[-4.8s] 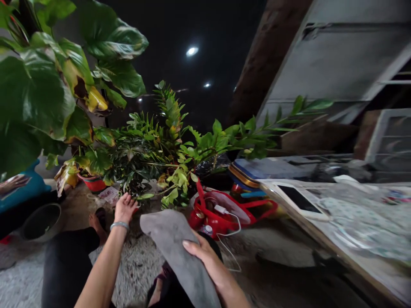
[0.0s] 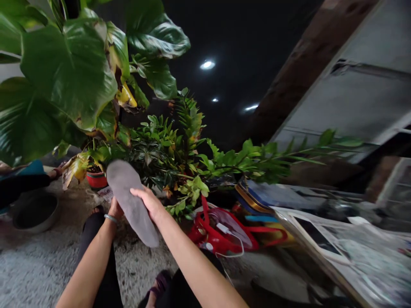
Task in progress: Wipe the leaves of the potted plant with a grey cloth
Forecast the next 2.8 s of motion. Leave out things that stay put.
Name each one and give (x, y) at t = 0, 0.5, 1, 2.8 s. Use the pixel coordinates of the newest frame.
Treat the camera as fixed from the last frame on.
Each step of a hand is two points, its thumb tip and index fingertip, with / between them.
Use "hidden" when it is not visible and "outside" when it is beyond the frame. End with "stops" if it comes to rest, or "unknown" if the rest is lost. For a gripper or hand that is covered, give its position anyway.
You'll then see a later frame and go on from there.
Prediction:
grey cloth: (132, 202) (145, 184) (177, 186) (135, 200)
left hand: (125, 189)/(127, 191) (124, 187)/(129, 191) (128, 187)/(130, 188) (132, 196)/(131, 198)
right hand: (131, 191)/(130, 188) (148, 182)/(147, 181) (179, 181)/(178, 182) (138, 191)/(138, 188)

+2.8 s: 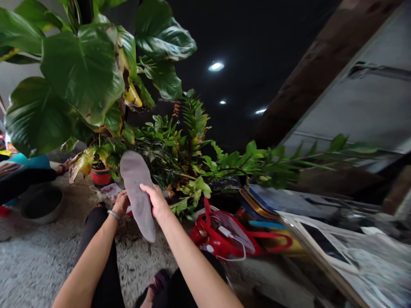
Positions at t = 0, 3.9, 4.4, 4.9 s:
grey cloth: (137, 194) hidden hidden (200, 196)
right hand: (140, 185)/(141, 183) (198, 195)/(194, 197) (200, 198)/(199, 201) (195, 195)/(194, 199)

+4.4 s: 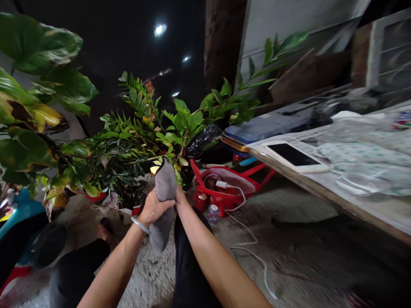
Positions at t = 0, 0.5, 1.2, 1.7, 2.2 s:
right hand: (168, 178)/(169, 181) (162, 178)/(164, 181) (162, 179)/(163, 181) (161, 180)/(162, 182) (157, 179)/(160, 180)

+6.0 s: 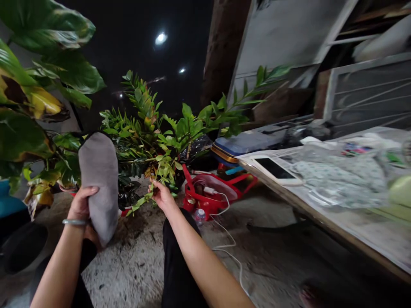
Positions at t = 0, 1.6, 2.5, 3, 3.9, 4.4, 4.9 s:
grey cloth: hidden (110, 197) (108, 233) (107, 215) (105, 179) (113, 177) (120, 201)

